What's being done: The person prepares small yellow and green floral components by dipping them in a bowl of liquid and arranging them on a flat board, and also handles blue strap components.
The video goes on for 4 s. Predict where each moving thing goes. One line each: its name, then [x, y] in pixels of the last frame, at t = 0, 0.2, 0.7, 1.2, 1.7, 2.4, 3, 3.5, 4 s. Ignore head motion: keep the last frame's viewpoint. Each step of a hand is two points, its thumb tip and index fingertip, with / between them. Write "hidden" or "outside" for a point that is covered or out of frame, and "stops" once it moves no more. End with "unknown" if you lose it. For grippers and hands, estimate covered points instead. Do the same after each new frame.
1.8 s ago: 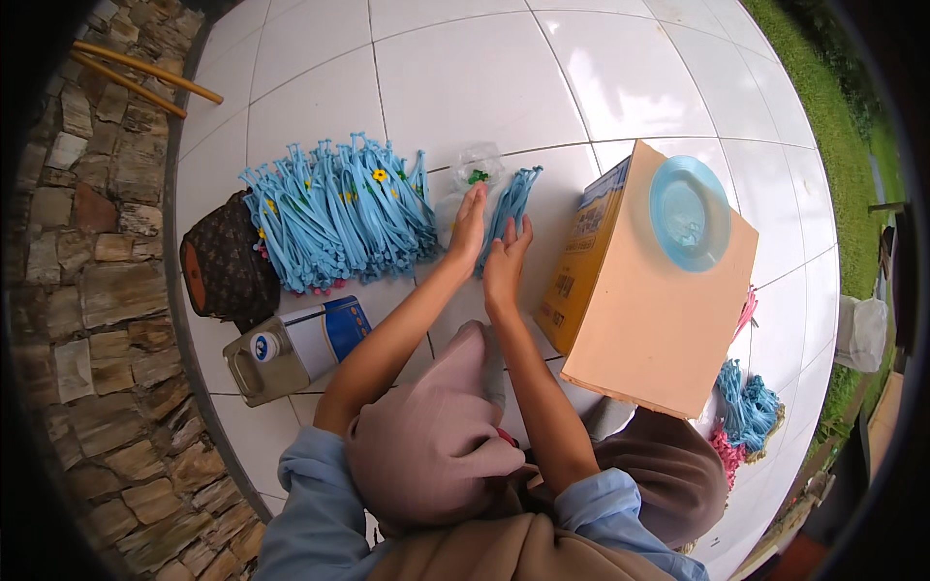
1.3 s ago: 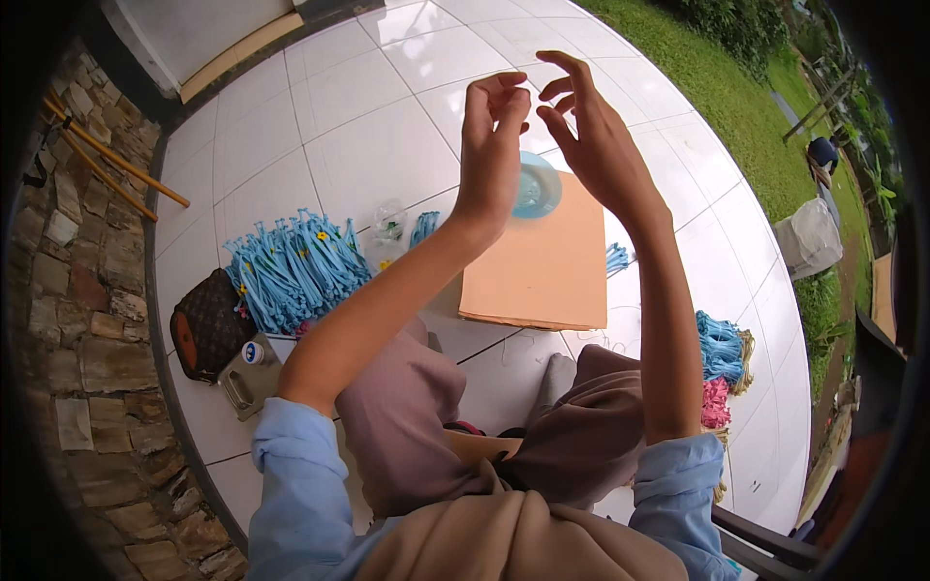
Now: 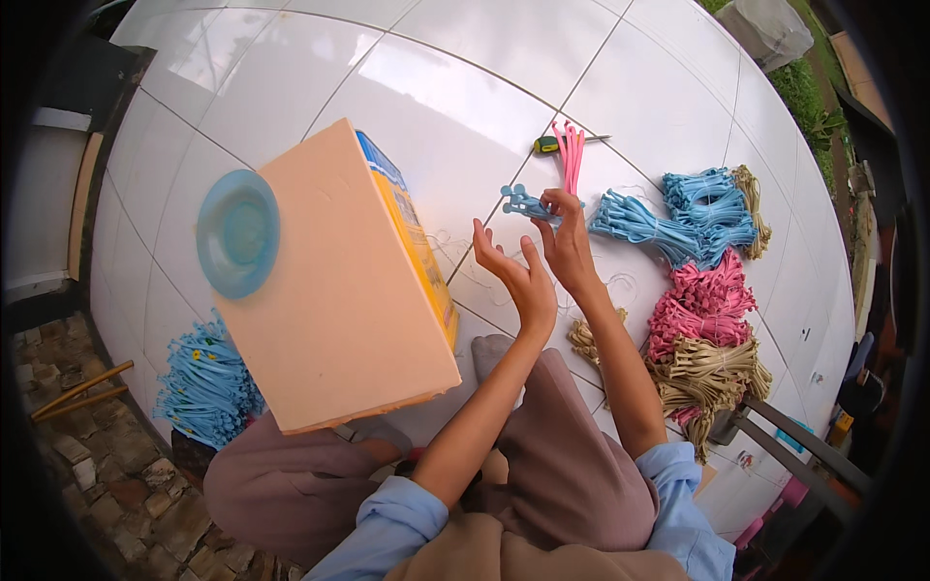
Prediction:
light blue strap pair: [535, 208] [568, 204] [542, 242] [561, 234] [600, 200] [608, 186] [470, 187] [105, 453] [110, 433]
light blue strap pair: [525, 202] [560, 205] [524, 237] [496, 223] [409, 148] [486, 99] [439, 246] stops
left hand: [524, 236]/[485, 216] [548, 214]/[551, 192] [513, 221]/[502, 206] [433, 213]/[458, 196] [456, 152]/[364, 118] [491, 130]/[469, 125] [427, 194]/[457, 163] [156, 425]/[147, 393] [118, 423]/[134, 429]
right hand: [537, 222]/[550, 190] [536, 241]/[586, 190] [539, 228]/[599, 164] [593, 194]/[615, 133] [684, 166]/[669, 106] [565, 204]/[600, 178] [481, 292]/[531, 142] [194, 450]/[122, 376] [177, 411]/[202, 288]

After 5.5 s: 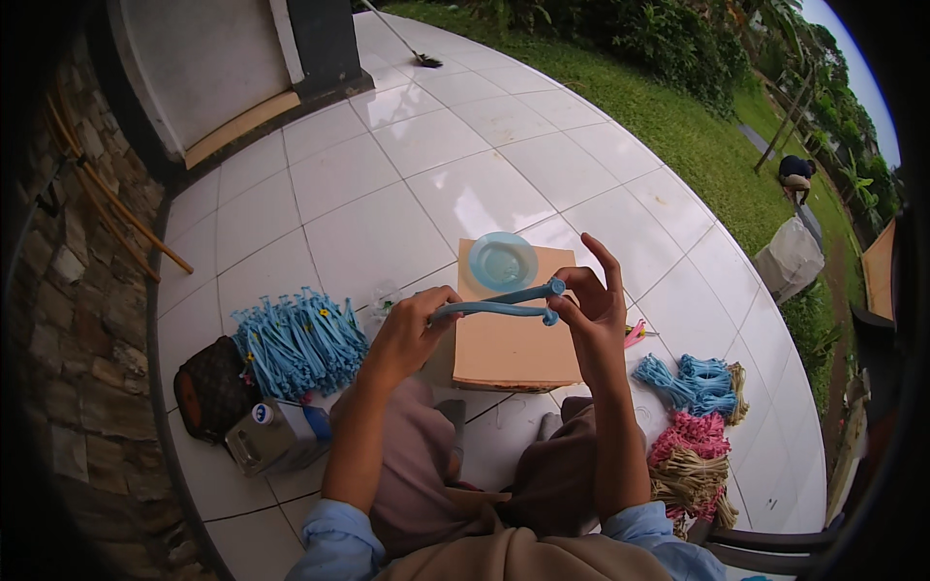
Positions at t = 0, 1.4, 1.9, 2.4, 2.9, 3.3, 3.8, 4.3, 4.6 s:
light blue strap pair: [494, 304] [597, 318] [573, 312] stops
left hand: [472, 315]/[453, 308] [531, 317]/[551, 309] [517, 327]/[544, 315] [514, 321]/[541, 312] [512, 324]/[539, 311] [531, 335]/[554, 314] [533, 329]/[554, 314] stops
right hand: [549, 300]/[582, 238] [616, 321]/[639, 254] [584, 314]/[603, 261] [587, 315]/[598, 261] [586, 315]/[593, 263] [583, 315]/[588, 266] [585, 305]/[599, 273] stops

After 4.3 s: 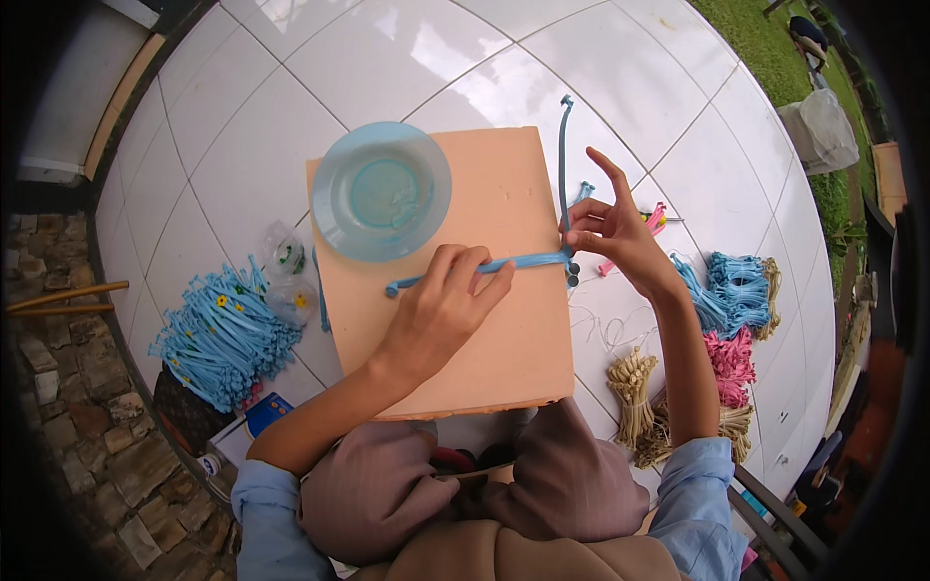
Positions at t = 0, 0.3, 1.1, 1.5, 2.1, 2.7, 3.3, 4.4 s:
light blue strap pair: [541, 259] [542, 258] [515, 263] [517, 263] [519, 263] [522, 262] [536, 261] outside
left hand: [472, 286]/[502, 265] [478, 288]/[501, 269] [478, 290]/[497, 268] [480, 290]/[497, 269] [481, 291]/[498, 270] [480, 292]/[500, 271] [480, 291]/[500, 267] [402, 495]/outside
right hand: [565, 241]/[589, 156] [564, 242]/[588, 158] [568, 253]/[535, 257] [571, 251]/[542, 253] [476, 193]/[432, 193] [567, 243]/[537, 242] [588, 240]/[557, 229] unknown

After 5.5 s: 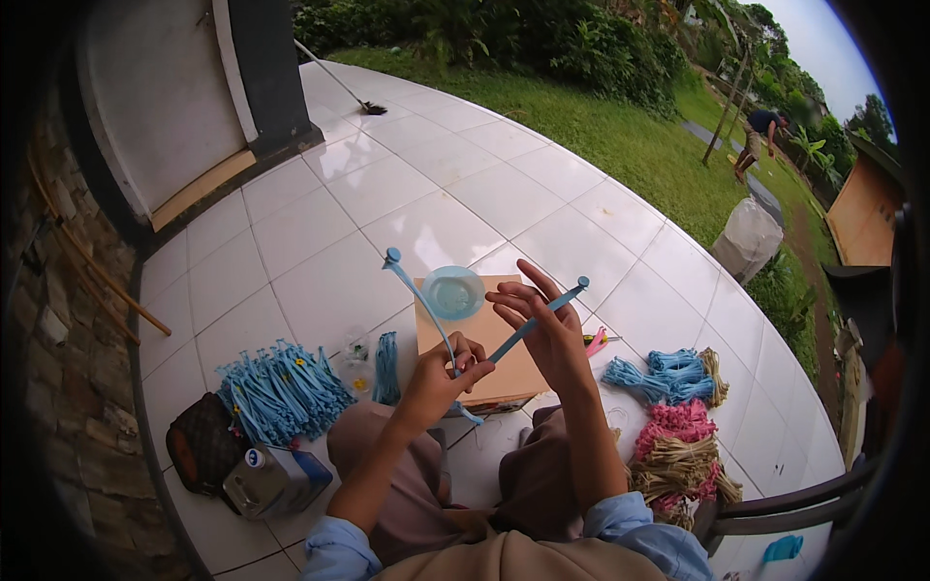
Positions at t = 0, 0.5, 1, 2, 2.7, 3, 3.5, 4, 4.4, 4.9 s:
light blue strap pair: [480, 363] [517, 352] [560, 282] [527, 321] [526, 324] [525, 324] [515, 325] [512, 326] [528, 327] [566, 322]
left hand: [493, 368]/[462, 369] [518, 354]/[500, 350] [476, 298]/[474, 280] [487, 336]/[500, 326] [485, 339]/[501, 328] [485, 340]/[502, 327] [486, 339]/[502, 325] [487, 339]/[503, 326] [494, 344]/[501, 334] [499, 349]/[497, 330]
right hand: [541, 294]/[519, 263] [538, 315]/[507, 308] [554, 298]/[547, 256] [540, 330]/[533, 301] [533, 338]/[537, 306] [532, 349]/[543, 310] [532, 347]/[517, 324] [534, 349]/[520, 324] [547, 335]/[542, 310] [619, 311]/[623, 265]

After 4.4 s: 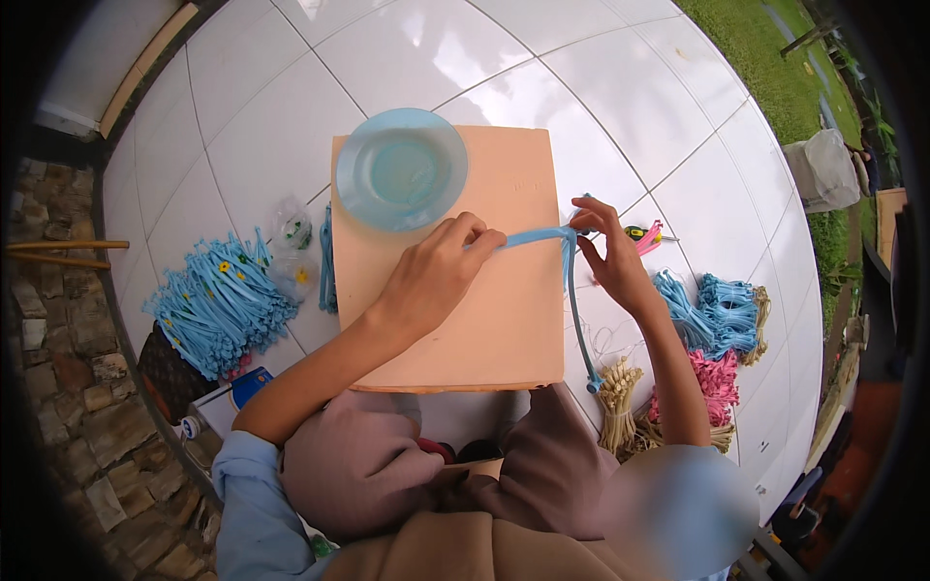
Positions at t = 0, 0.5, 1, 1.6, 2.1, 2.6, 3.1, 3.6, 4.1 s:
light blue strap pair: [549, 234] [639, 369] [157, 260] [339, 244] hidden hidden hidden hidden hidden
light blue strap pair: [578, 218] [578, 218] [578, 218] [578, 218] [578, 218] [578, 218] [604, 247] [627, 228] [425, 126]
left hand: [482, 263]/[496, 245] [463, 370]/[468, 312] [195, 325]/[163, 217] [321, 263]/[321, 247] [53, 270]/[94, 149] [605, 256]/[599, 234] [610, 253]/[601, 219] [636, 263]/[637, 233] [357, 274]/[390, 206]
right hand: [581, 245]/[579, 203] [751, 370]/[827, 304] unknown

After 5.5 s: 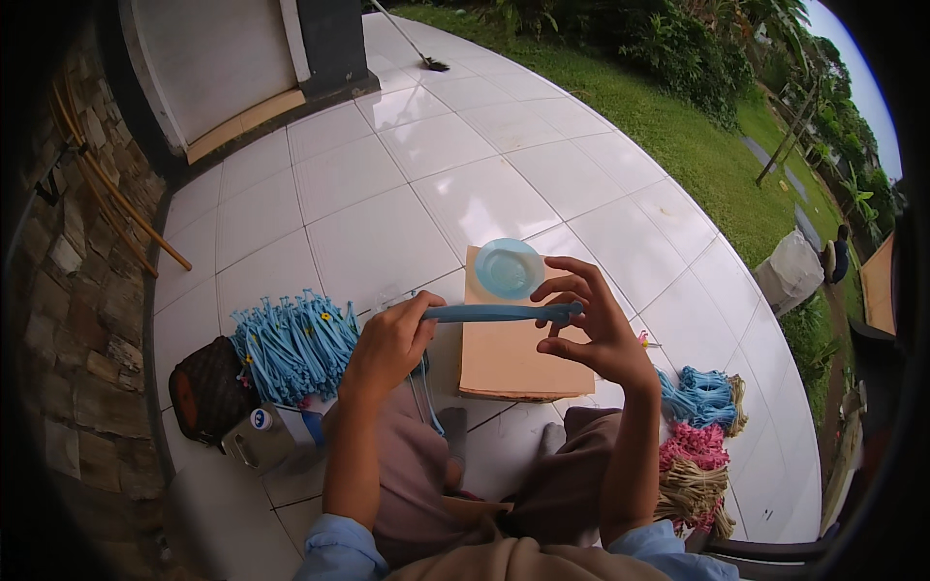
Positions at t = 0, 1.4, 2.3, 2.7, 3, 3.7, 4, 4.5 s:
light blue strap pair: [487, 312] [645, 321] [578, 326] [572, 327] [569, 326] stops
left hand: [431, 320]/[436, 309] [587, 316]/[581, 309] [529, 336]/[555, 324] stops
right hand: [537, 340]/[547, 266] [672, 306]/[686, 248] [592, 323]/[606, 275] [591, 321]/[608, 277] [591, 328]/[599, 282] [608, 340]/[573, 322] [607, 338]/[575, 326] [585, 300]/[574, 276]

